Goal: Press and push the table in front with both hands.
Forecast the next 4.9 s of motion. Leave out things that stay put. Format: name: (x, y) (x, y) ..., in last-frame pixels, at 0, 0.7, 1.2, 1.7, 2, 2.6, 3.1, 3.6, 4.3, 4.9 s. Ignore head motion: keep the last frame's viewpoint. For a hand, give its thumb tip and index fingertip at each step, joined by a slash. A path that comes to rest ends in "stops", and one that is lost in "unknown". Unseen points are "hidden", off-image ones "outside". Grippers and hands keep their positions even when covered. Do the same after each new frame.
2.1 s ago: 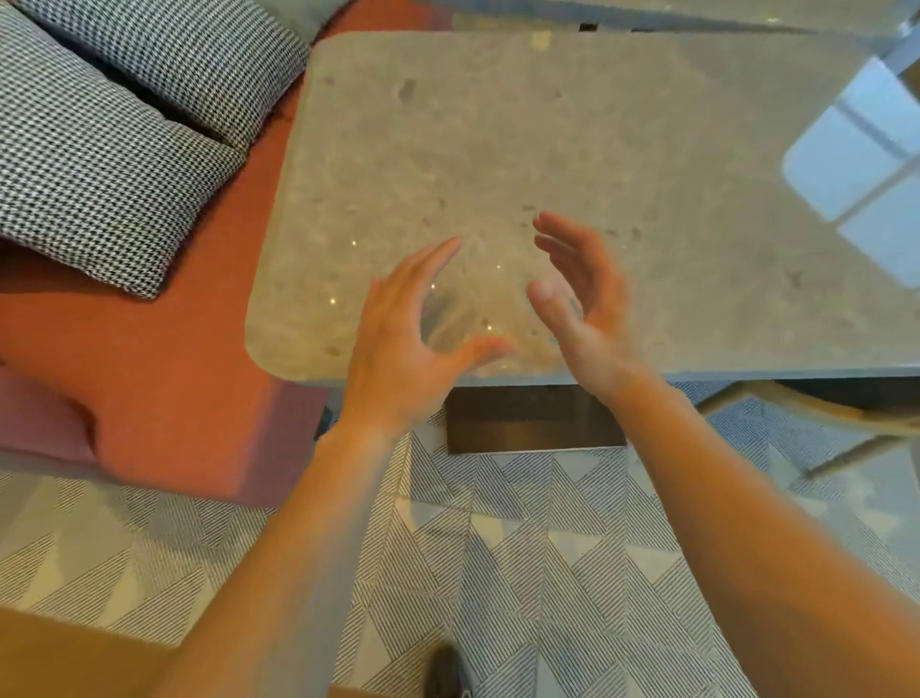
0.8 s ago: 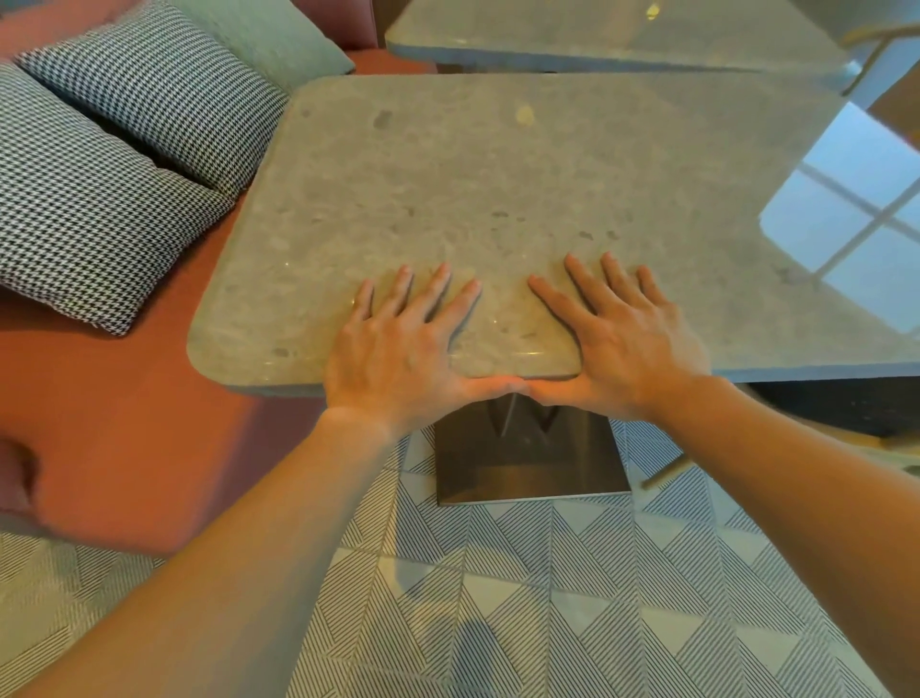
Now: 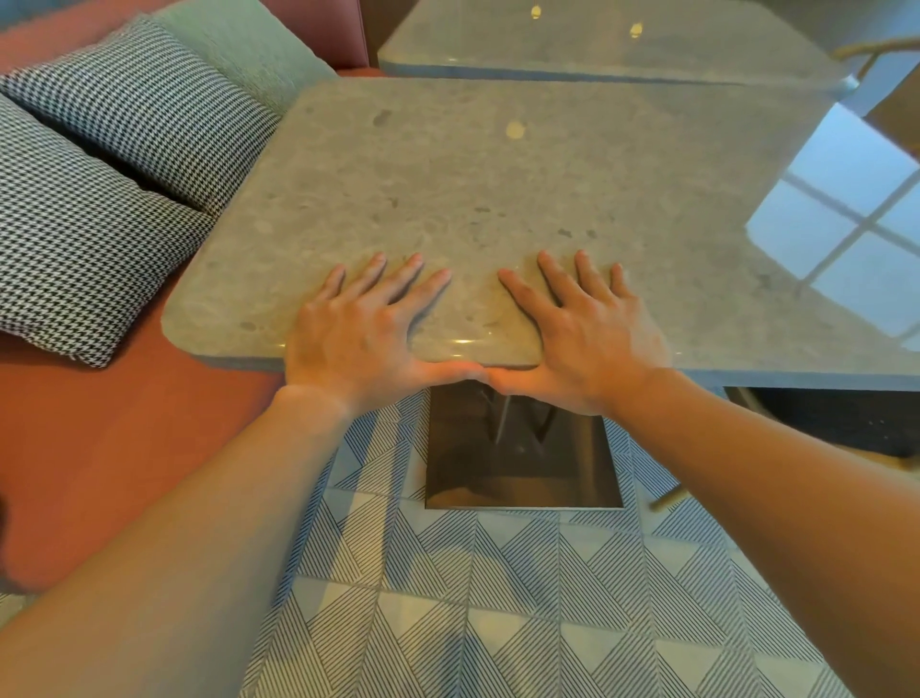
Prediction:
gray marble pedestal table: (568, 202) (561, 195) (554, 191) (547, 185) (544, 181) (554, 180) (560, 184) (587, 187) (585, 185) (527, 211)
left hand: (484, 369)/(442, 270) (462, 347)/(428, 260) (448, 335)/(420, 248) (438, 323)/(414, 239) (431, 308)/(408, 231) (437, 315)/(413, 228) (715, 347)/(694, 254) (720, 345)/(704, 247) (711, 343)/(698, 249) unknown
right hand: (475, 374)/(503, 266) (456, 352)/(490, 253) (440, 336)/(480, 245) (430, 324)/(473, 234) (420, 313)/(466, 227) (477, 316)/(506, 244) (706, 337)/(726, 263) (716, 338)/(725, 260) (727, 336)/(723, 257) unknown

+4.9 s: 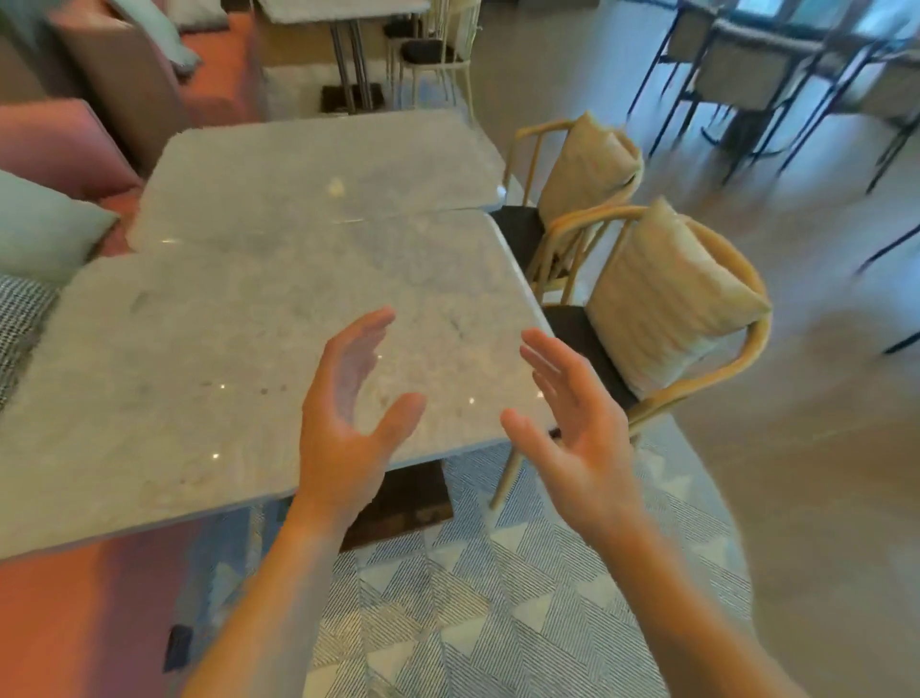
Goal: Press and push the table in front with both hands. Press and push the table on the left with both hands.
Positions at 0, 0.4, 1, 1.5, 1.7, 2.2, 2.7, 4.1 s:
gray marble pedestal table: (280, 353) (280, 353) (280, 353) (280, 353) (280, 353) (280, 353) (280, 353) (330, 369)
left hand: (419, 381)/(388, 310) outside outside outside outside outside outside (519, 334)/(503, 347)
right hand: (497, 404)/(526, 331) outside/(899, 104) outside outside outside outside outside (484, 256)/(473, 267)

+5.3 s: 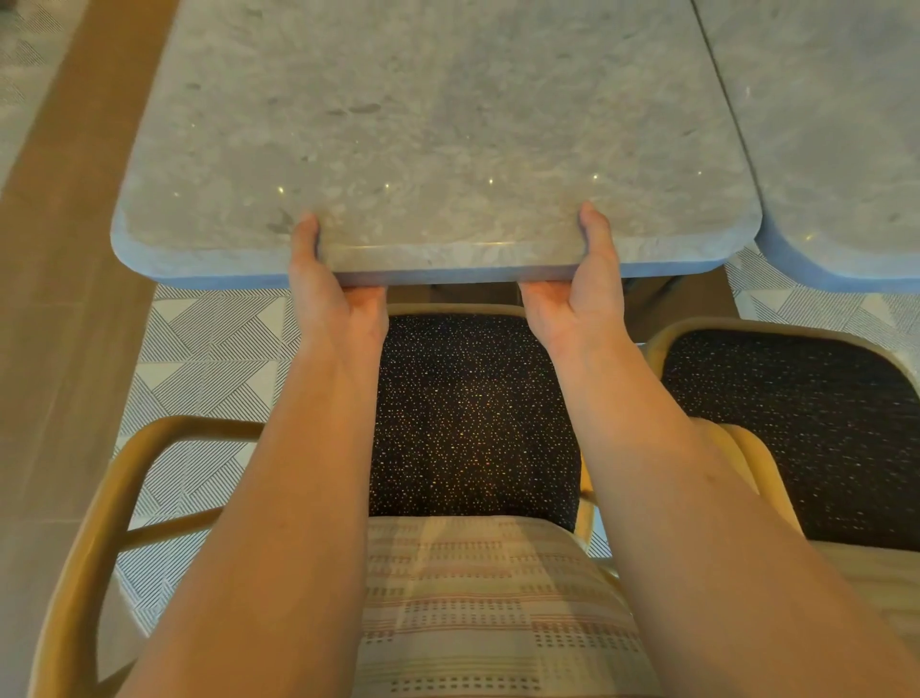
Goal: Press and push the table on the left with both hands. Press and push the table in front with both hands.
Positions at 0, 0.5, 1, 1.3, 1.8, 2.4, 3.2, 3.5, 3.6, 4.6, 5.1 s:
gray marble pedestal table: (438, 50) (439, 56) (436, 64) (428, 53) (424, 10) (424, 10) (424, 10) (424, 10) (424, 10) (427, 1) (434, 3)
left hand: (333, 209)/(334, 214) (330, 226)/(332, 229) (329, 247)/(332, 247) (340, 259)/(357, 262) (251, 188)/(306, 187) outside outside outside outside outside outside
right hand: (564, 203)/(561, 209) (569, 218)/(564, 223) (574, 234)/(564, 241) (586, 237)/(561, 241) (734, 212)/(616, 246) outside outside outside outside outside outside

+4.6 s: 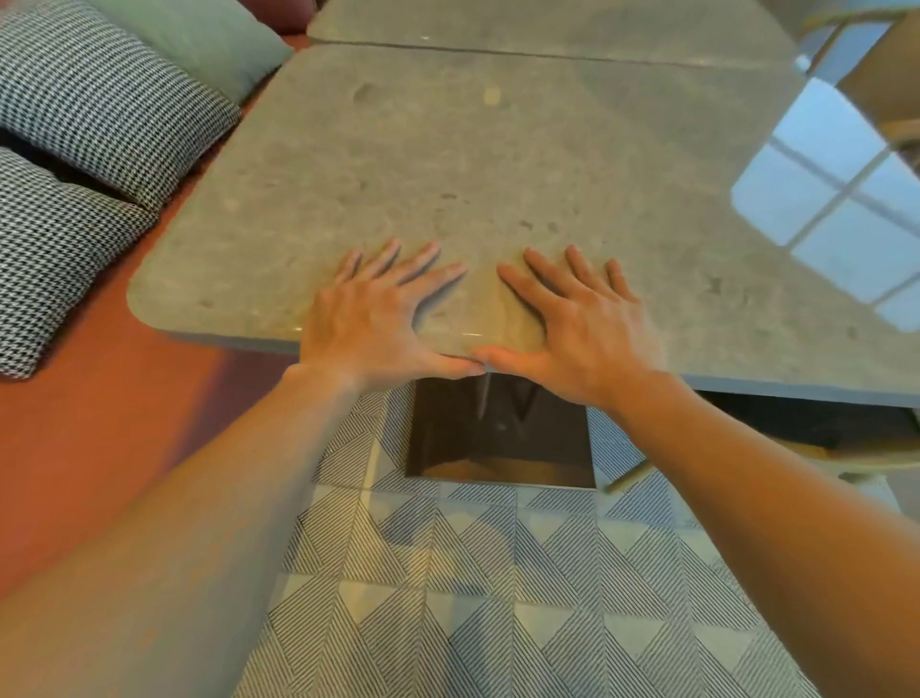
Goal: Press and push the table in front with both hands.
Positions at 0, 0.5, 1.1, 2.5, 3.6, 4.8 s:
gray marble pedestal table: (553, 194) (547, 194) (476, 249) (476, 249) hidden hidden
left hand: (491, 367)/(467, 255) (471, 355)/(455, 247) unknown

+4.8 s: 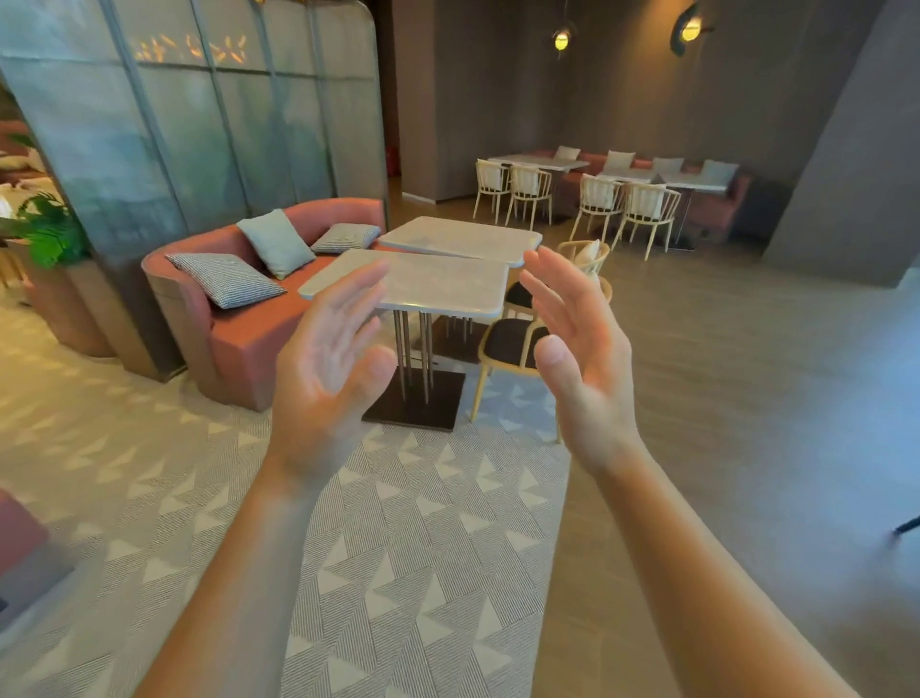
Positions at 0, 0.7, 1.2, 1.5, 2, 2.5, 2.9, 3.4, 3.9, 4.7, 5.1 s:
left hand: (397, 337)/(390, 264) (399, 197)/(397, 182) (375, 200)/(375, 192) (359, 242)/(364, 237) (363, 284)/(367, 279) (364, 302)/(363, 289) (363, 301)/(363, 289) (356, 295)/(359, 282) (352, 292)/(357, 280) stops
right hand: (539, 322)/(531, 252) (450, 193)/(460, 183) (399, 197)/(409, 193) (377, 243)/(391, 242) (368, 274)/(381, 276) (363, 298)/(380, 291) (365, 296)/(380, 289) (357, 291)/(374, 284) (354, 287)/(372, 281) stops

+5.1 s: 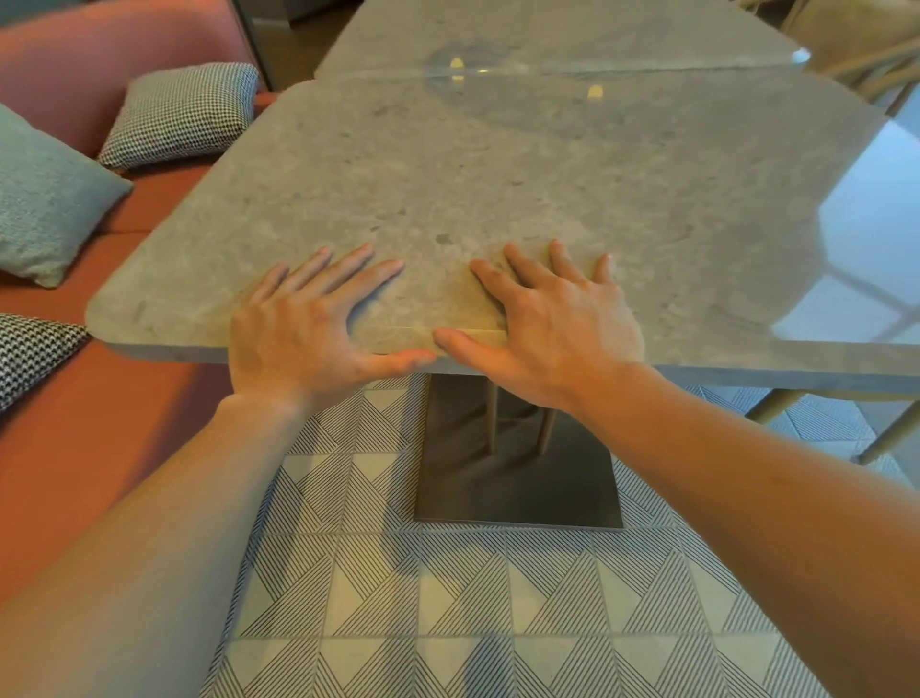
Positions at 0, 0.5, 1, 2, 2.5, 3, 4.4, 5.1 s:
gray marble pedestal table: (539, 194) (522, 194) (501, 190) (525, 187) (534, 184) (535, 186) (552, 181) (551, 174)
left hand: (432, 353)/(397, 259) (627, 366)/(594, 262) (855, 374)/(811, 264) (868, 367)/(826, 253) (876, 351)/(833, 244) (896, 340)/(838, 234) (556, 327)/(506, 238) (545, 323)/(489, 241)
right hand: (435, 330)/(478, 258) (652, 330)/(654, 269) (817, 328)/(807, 267) (831, 316)/(809, 263) (842, 304)/(815, 257) (859, 293)/(822, 248) (529, 302)/(518, 252) (520, 295)/(510, 254)

